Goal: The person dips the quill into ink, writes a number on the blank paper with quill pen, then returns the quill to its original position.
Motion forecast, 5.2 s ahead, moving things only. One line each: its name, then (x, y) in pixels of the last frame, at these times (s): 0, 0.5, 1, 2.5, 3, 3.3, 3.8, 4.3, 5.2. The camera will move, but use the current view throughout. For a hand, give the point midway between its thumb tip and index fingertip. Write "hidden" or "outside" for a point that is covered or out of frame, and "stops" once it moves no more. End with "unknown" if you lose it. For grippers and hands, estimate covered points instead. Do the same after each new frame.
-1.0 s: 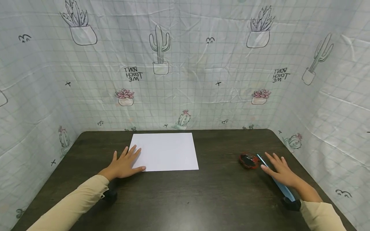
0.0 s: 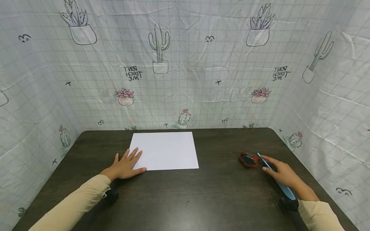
blue feather quill pen: (277, 180) (276, 180) (273, 179) (280, 163) (291, 160) (292, 160) (287, 157) (283, 155) (273, 150)
right hand: (267, 162) (266, 162) (265, 161) (275, 150) (276, 149) (274, 149) (269, 148) (261, 153) (256, 155)

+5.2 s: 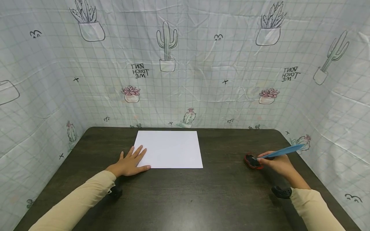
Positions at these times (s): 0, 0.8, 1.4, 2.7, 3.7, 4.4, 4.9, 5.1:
blue feather quill pen: (280, 152) (274, 150) (275, 151) (273, 151) (273, 153) (277, 153) (258, 147) (245, 147)
right hand: (262, 157) (260, 158) (261, 160) (261, 159) (261, 160) (262, 156) (244, 146) (231, 144)

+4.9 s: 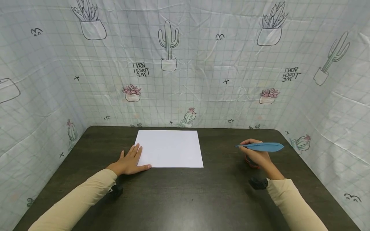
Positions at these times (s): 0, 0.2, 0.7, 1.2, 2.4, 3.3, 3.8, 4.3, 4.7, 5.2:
blue feather quill pen: (259, 147) (246, 146) (214, 141) (199, 137) (187, 137) (186, 139) (185, 139) (183, 140) stops
right hand: (245, 146) (232, 143) (205, 141) (191, 138) (184, 138) (184, 139) (182, 139) (179, 141) (178, 143) (178, 146)

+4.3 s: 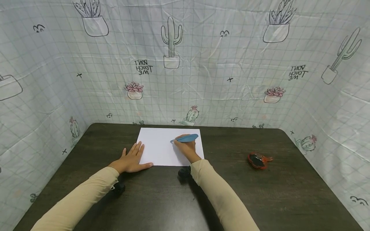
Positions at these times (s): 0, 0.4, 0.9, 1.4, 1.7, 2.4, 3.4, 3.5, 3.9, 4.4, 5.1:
blue feather quill pen: (185, 139) (185, 140) (185, 141) (188, 143) (190, 144) (195, 144) (198, 142) (198, 142) (194, 142) (191, 142) (187, 143)
right hand: (182, 140) (180, 142) (180, 145) (182, 148) (183, 150) (188, 149) (192, 145) (191, 144) (189, 144) (186, 144) (182, 145)

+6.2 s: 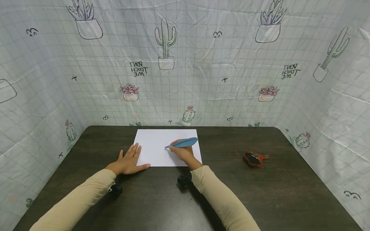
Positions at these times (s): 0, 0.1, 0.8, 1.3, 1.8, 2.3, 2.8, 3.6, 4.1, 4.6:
blue feather quill pen: (182, 144) (183, 143) (199, 135) (218, 135) (240, 138) (265, 144) (282, 150) (284, 151) (274, 159) (271, 156)
right hand: (177, 146) (177, 145) (191, 136) (208, 134) (228, 135) (250, 138) (265, 143) (269, 145) (267, 145) (271, 142)

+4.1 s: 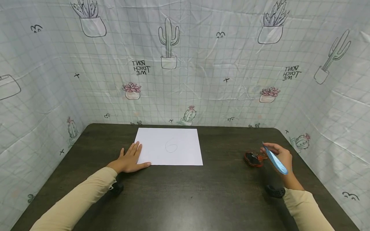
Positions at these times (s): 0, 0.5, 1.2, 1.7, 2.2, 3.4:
blue feather quill pen: (275, 159) (271, 157) (266, 161) (272, 163) (279, 174) (280, 176)
right hand: (268, 146) (271, 142) (271, 144) (276, 148) (275, 159) (274, 163)

